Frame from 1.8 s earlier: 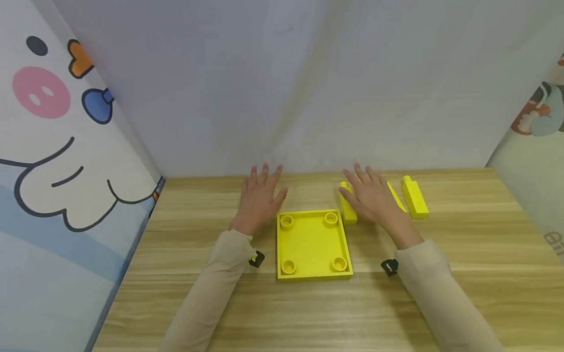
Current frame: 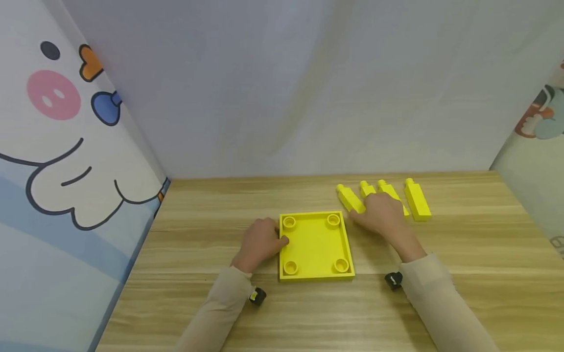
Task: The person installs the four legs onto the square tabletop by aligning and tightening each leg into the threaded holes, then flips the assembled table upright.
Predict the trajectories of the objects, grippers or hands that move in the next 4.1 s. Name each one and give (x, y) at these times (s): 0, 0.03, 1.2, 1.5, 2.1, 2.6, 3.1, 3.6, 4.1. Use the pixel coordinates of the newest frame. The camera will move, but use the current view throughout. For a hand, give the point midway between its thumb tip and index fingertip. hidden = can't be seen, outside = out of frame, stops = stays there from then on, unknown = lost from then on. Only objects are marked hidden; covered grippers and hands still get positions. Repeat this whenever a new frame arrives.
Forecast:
yellow square tabletop: (316, 245) (316, 246) (322, 231) stops
yellow table leg: (351, 200) (351, 201) (330, 177) (319, 183) (299, 190) (296, 196) stops
left hand: (277, 238) (277, 238) (287, 220) (286, 225) stops
right hand: (354, 212) (354, 211) (336, 181) (322, 182) (299, 185) (294, 191) (292, 189) (296, 190) (319, 194)

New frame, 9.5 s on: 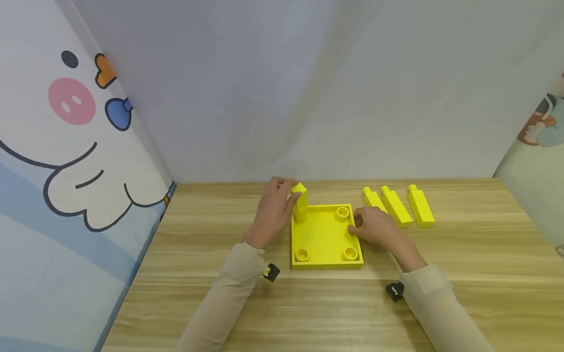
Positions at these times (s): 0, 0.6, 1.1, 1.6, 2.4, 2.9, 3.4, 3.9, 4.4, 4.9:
left hand: (295, 188) (295, 187) (297, 188) (297, 188) (297, 190) (297, 188) (296, 189) (284, 198) (288, 216) (290, 222)

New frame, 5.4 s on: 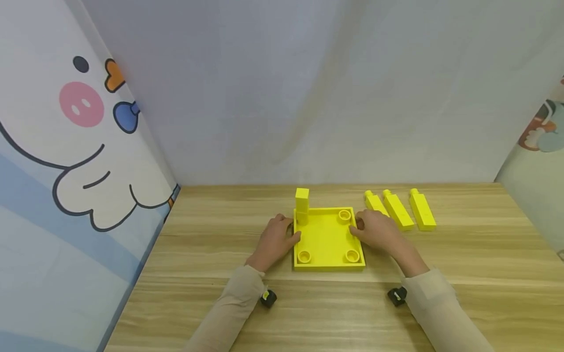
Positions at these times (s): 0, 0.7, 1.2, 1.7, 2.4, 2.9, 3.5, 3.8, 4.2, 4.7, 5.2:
yellow table leg: (375, 203) (375, 203) (377, 209) (377, 210) (373, 198) (370, 196) (354, 192) (350, 198) (350, 198) (349, 205) (347, 205)
right hand: (349, 226) (368, 211) (376, 223) (379, 225) (375, 204) (368, 191) (351, 185) (348, 189) (348, 190) (346, 195) (342, 196)

